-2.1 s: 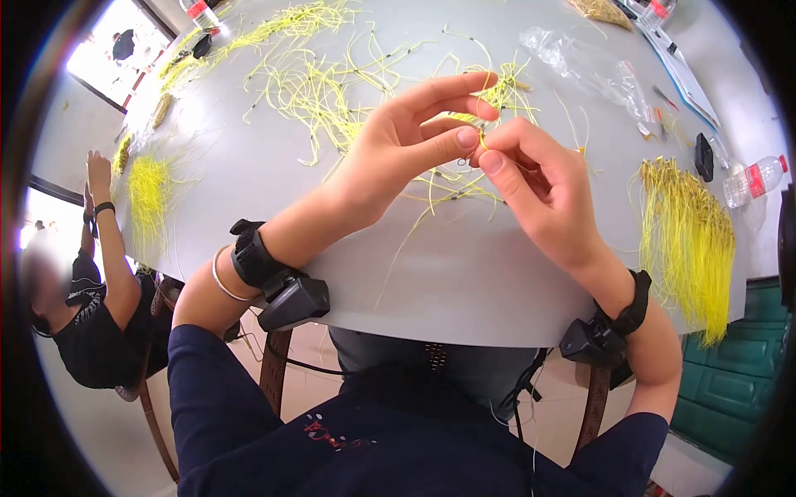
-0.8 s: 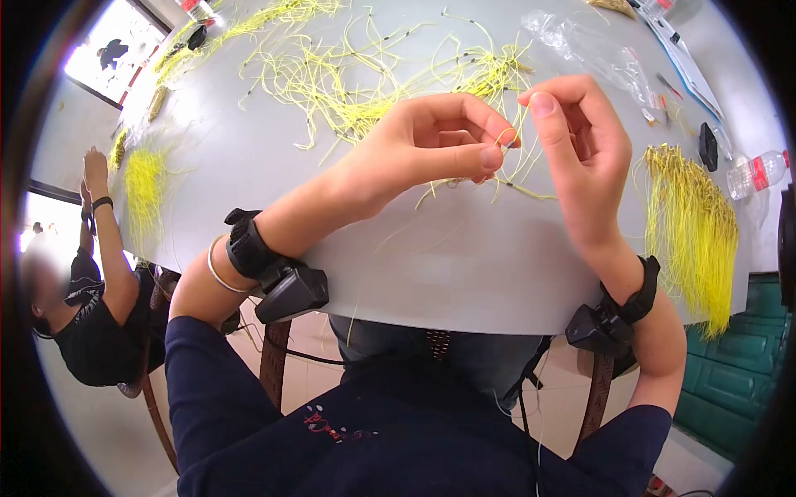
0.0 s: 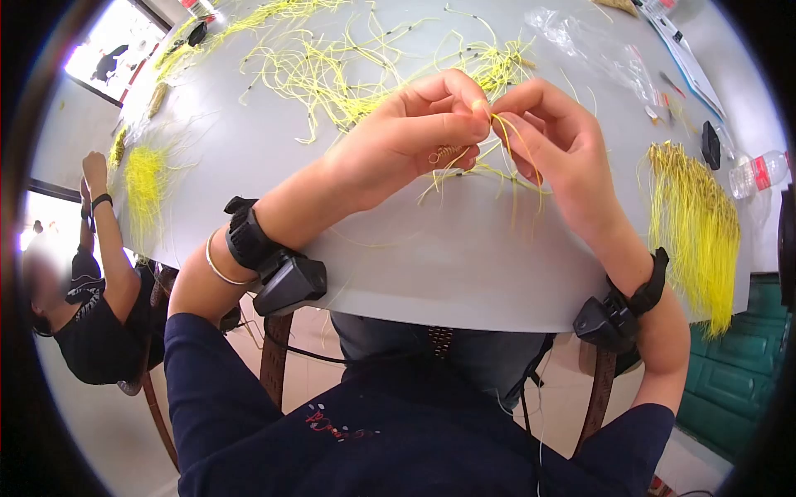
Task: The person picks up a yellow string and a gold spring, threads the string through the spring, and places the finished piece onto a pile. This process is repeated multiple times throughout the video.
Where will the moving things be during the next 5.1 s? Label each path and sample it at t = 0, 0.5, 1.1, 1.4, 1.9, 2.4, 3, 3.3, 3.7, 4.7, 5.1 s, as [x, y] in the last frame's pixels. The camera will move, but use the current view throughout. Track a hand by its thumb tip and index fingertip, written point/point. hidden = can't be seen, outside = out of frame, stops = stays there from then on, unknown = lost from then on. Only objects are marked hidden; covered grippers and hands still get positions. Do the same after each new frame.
yellow string: [496, 121] [502, 125] [516, 97] [518, 97] [516, 110] [474, 146] [449, 125] [463, 123] [529, 109] [559, 128] [422, 200]
gold spring: [445, 153] [448, 159] [440, 139] [441, 144] [464, 172] [459, 172] [453, 154] [460, 155] [455, 159] [493, 125] [507, 113]
left hand: [478, 124]/[481, 118] [495, 125]/[482, 122] [468, 97]/[468, 90] [478, 110]/[483, 111] [503, 153]/[508, 138] [488, 142]/[483, 142] [484, 116]/[471, 123] [489, 123]/[468, 126] [483, 112]/[464, 118] [514, 148]/[482, 194] [490, 127]/[508, 121]
right hand: [506, 121]/[495, 119] [583, 129]/[537, 148] [629, 72]/[614, 105] [630, 69]/[608, 79] [611, 71]/[586, 89] [521, 101]/[496, 110] [497, 131]/[510, 122] [515, 127]/[508, 128] [583, 79]/[548, 88] [706, 92]/[700, 85] [550, 72]/[546, 44]

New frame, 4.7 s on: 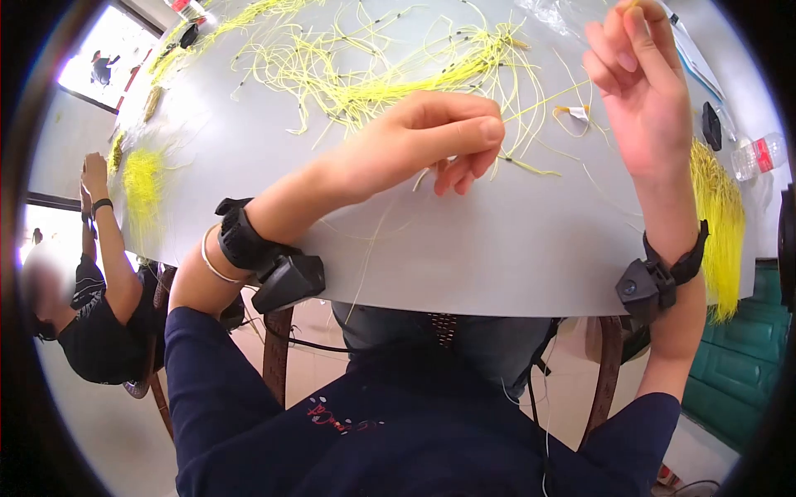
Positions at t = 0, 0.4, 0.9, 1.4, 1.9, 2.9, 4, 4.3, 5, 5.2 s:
yellow string: [547, 99] [410, 182] [518, 92] [518, 87] [494, 94] [498, 124] [576, 194] [643, 204] [673, 222] [673, 222]
gold spring: [480, 101] [494, 89] [481, 101] [471, 80] [456, 61] [490, 94] [583, 98] [644, 138] [666, 136] [666, 136]
left hand: [500, 122]/[470, 171] [477, 104]/[497, 98] [479, 111]/[479, 105] [465, 92]/[470, 82] [455, 71]/[458, 59] [478, 113]/[473, 88] [579, 82]/[571, 70] [642, 142]/[634, 130] [521, 93]/[516, 102] [446, 121]/[445, 122]
right hand: [700, 60]/[694, 53] [535, 44]/[530, 17] [510, 93]/[510, 89] [508, 87]/[496, 79] [510, 66]/[476, 71] [513, 76]/[451, 44] [585, 286]/[605, 285] [646, 287]/[659, 289] unknown

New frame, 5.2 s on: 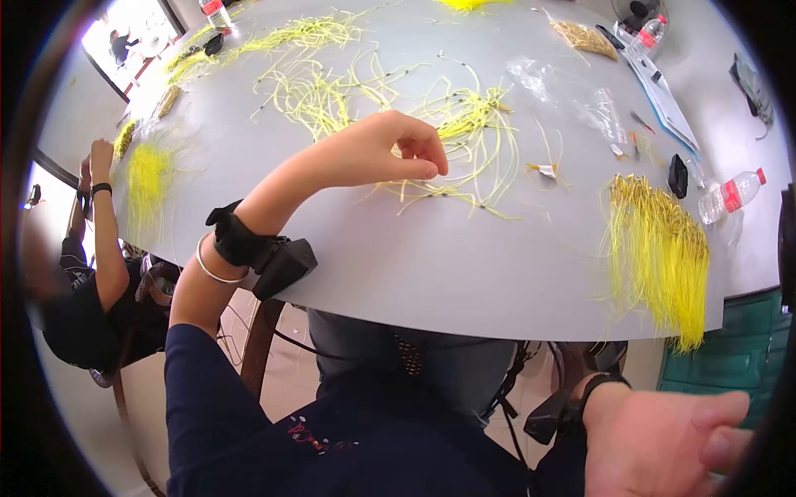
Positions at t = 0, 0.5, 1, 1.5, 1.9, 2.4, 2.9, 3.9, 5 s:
yellow string: [448, 199] [429, 198] [427, 195] [421, 187] [421, 186] [411, 189] [402, 179] stops
gold spring: hidden hidden hidden [486, 107] [494, 108] [519, 81] [425, 122] [403, 102] [413, 122]
left hand: [436, 172]/[435, 173] [405, 190]/[402, 182] [406, 193]/[403, 184] [401, 185]/[400, 182] [403, 186]/[402, 183] [409, 183]/[413, 177] [430, 140]/[421, 121] [401, 96]/[412, 106] [413, 108]/[420, 126]

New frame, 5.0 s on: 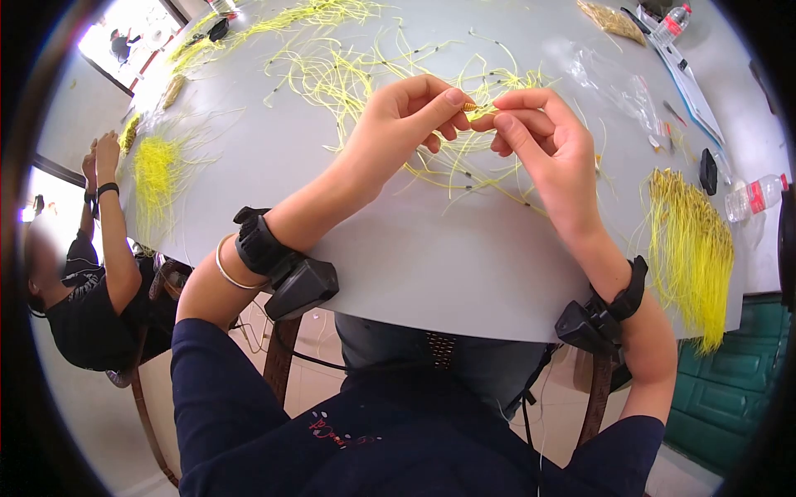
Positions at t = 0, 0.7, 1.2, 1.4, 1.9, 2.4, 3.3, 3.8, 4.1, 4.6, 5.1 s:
yellow string: [451, 168] [452, 171] [452, 173] [452, 174] [476, 117] [474, 129] [487, 132] [491, 136] [493, 136] [464, 106] [489, 113]
gold spring: [470, 107] [481, 117] [486, 122] [485, 128] [484, 132] [477, 156] [487, 143] [487, 146] [495, 152] [459, 107] [476, 156]
left hand: [462, 90]/[467, 111] [475, 105]/[477, 117] [480, 125]/[474, 117] [478, 135]/[472, 115] [470, 118]/[463, 108] [468, 110]/[458, 105] [474, 129]/[467, 105] [461, 139]/[469, 143] [462, 161]/[470, 169] [434, 76]/[449, 66] [483, 143]/[493, 122]
right hand: [504, 115]/[502, 108] [509, 112]/[509, 110] [501, 120]/[495, 115] [494, 125]/[491, 122] [498, 128]/[490, 123] [481, 136]/[480, 146] [497, 123]/[493, 135] [499, 118]/[496, 128] [500, 118]/[495, 127] [488, 129]/[484, 130] [547, 104]/[541, 93]

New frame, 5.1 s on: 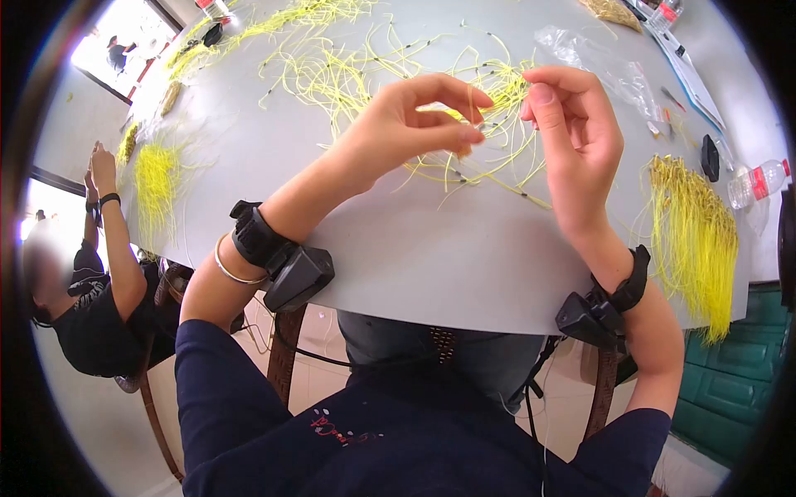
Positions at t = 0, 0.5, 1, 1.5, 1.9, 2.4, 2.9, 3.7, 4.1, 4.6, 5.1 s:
yellow string: [479, 103] [498, 128] [454, 132] [457, 79] [499, 113] [499, 121] [500, 125] [455, 138] [471, 133] [523, 179] [506, 165]
gold spring: [465, 147] [462, 176] [441, 155] [449, 151] [452, 149] [455, 182] [454, 188] [451, 176] [451, 170] [439, 271] [432, 213]
left hand: [475, 133]/[484, 112] [485, 153]/[491, 146] [455, 121]/[465, 128] [473, 119]/[491, 97] [471, 118]/[483, 98] [481, 162]/[493, 141] [484, 165]/[495, 149] [472, 143]/[448, 162] [468, 150]/[443, 154] [473, 277]/[504, 229] [492, 173]/[457, 228]
right hand: [537, 91]/[530, 79] [540, 91]/[534, 78] [478, 121]/[469, 114] [497, 116]/[479, 124] [560, 91]/[538, 93] [570, 75]/[553, 74] [576, 75]/[556, 72] [479, 133]/[466, 135] [504, 124]/[496, 153] [588, 83]/[578, 92] [581, 76]/[560, 92]

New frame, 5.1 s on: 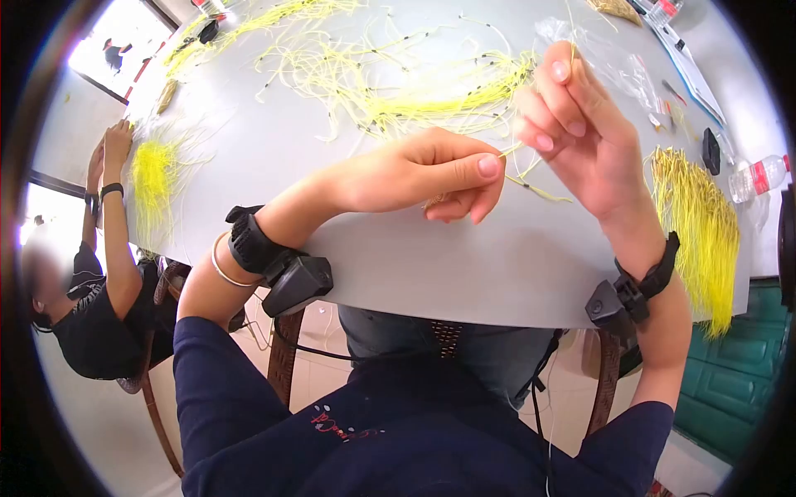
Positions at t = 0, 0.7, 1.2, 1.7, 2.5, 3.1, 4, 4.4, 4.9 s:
yellow string: [512, 150] [455, 100] [515, 107] [511, 104] [545, 220] [528, 168] [502, 88] [498, 108] [504, 100]
gold spring: [435, 201] [453, 78] [487, 119] [482, 104] [491, 337] [524, 152] [467, 73] [468, 81] [467, 87]
left hand: [498, 159]/[461, 216] [469, 87]/[472, 110] [482, 128]/[475, 129] [474, 103]/[470, 105] [485, 323]/[507, 317] [510, 158]/[505, 141] [461, 77]/[461, 79] [458, 78]/[460, 93] [461, 86]/[463, 96]
right hand: [589, 61]/[568, 76] [513, 107]/[511, 87] [504, 120]/[500, 107] [507, 108]/[505, 97] [509, 101]/[501, 116] [506, 120]/[504, 114] [525, 80]/[495, 81] [499, 100]/[478, 93] [516, 98]/[488, 114]

